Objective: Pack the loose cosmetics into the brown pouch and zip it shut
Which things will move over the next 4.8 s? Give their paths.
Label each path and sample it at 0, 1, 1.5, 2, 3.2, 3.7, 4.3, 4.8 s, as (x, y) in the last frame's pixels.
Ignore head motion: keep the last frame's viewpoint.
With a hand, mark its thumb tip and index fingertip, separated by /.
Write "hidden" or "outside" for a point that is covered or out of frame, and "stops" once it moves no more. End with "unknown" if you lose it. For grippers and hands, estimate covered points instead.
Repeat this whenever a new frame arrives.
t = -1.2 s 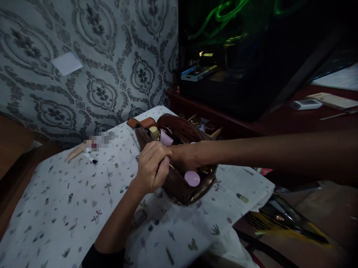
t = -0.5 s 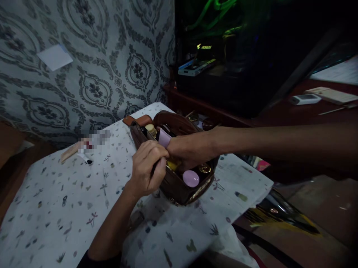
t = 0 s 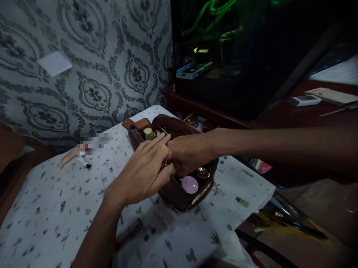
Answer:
dark red lip gloss tube: (129, 232) (129, 232) (129, 232) (121, 242) (202, 238) (189, 163) (172, 160) hidden
yellow-lidded jar: (175, 170) (185, 167) stops
right hand: (177, 172)/(165, 165) (187, 167)/(193, 167) unknown

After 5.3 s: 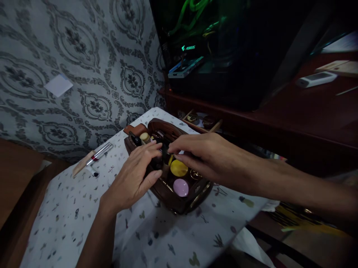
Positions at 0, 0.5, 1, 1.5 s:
left hand: (160, 170)/(163, 156) (159, 164)/(164, 153) (158, 164)/(163, 152) (163, 158)/(164, 156)
right hand: (178, 153)/(168, 159) (178, 172)/(174, 167) (177, 162)/(171, 165) (151, 142)/(152, 140)

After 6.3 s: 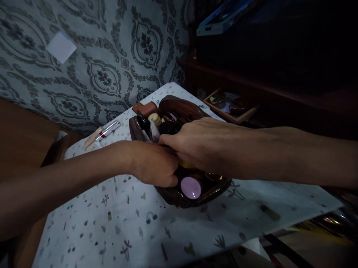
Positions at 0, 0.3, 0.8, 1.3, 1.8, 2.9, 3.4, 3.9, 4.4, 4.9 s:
left hand: (172, 179)/(169, 181) (173, 180)/(159, 182) (162, 172)/(169, 177) (156, 157)/(169, 169) (161, 162)/(166, 176) (160, 153)/(168, 169) (113, 156)/(122, 154) (109, 167)/(112, 162) (109, 168)/(113, 162) (107, 149)/(103, 145)
right hand: (178, 155)/(173, 154) (178, 158)/(171, 150) (182, 157)/(168, 147) (185, 148)/(172, 147) (184, 156)/(163, 141) (191, 155)/(169, 148) (190, 145)/(194, 157) (163, 263)/(172, 261) (106, 208)/(119, 213) (106, 205)/(120, 204)

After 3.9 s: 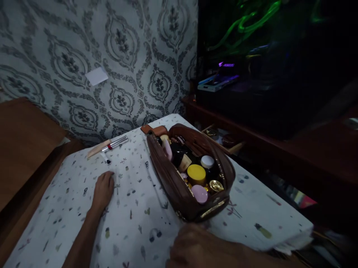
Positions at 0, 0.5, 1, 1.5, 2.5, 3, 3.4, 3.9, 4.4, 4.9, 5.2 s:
white tube with black cap: (106, 158) (106, 158) (102, 154) (105, 165) (123, 175) (129, 187) (138, 209) (129, 210) (120, 208) (112, 213) (126, 237)
left hand: (112, 177)/(115, 173) (111, 179)/(115, 174) (111, 160)/(108, 155) (102, 168)/(99, 164) (124, 187)/(124, 176) (127, 199)/(127, 186) (131, 213)/(132, 199) (123, 220)/(127, 214) (111, 216)/(114, 208) (94, 217)/(103, 214) (101, 228)/(110, 225)
right hand: outside (113, 216)/(123, 225) (114, 212)/(123, 216) (116, 216)/(122, 219) (125, 196)/(129, 201) (132, 188)/(133, 189) (141, 181)/(139, 178) (132, 187)/(133, 191) (122, 197)/(130, 201) (112, 218)/(119, 204) (129, 250)/(126, 234)

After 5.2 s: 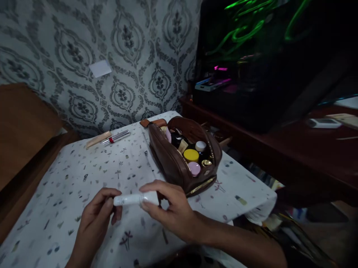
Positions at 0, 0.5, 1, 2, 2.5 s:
white tube with black cap: (135, 199) (242, 188) (227, 136) (180, 143) (189, 138)
left hand: (113, 194)/(118, 195) (202, 201)/(205, 179) (178, 177)/(185, 172) (173, 178)/(183, 175) (183, 177)/(187, 163)

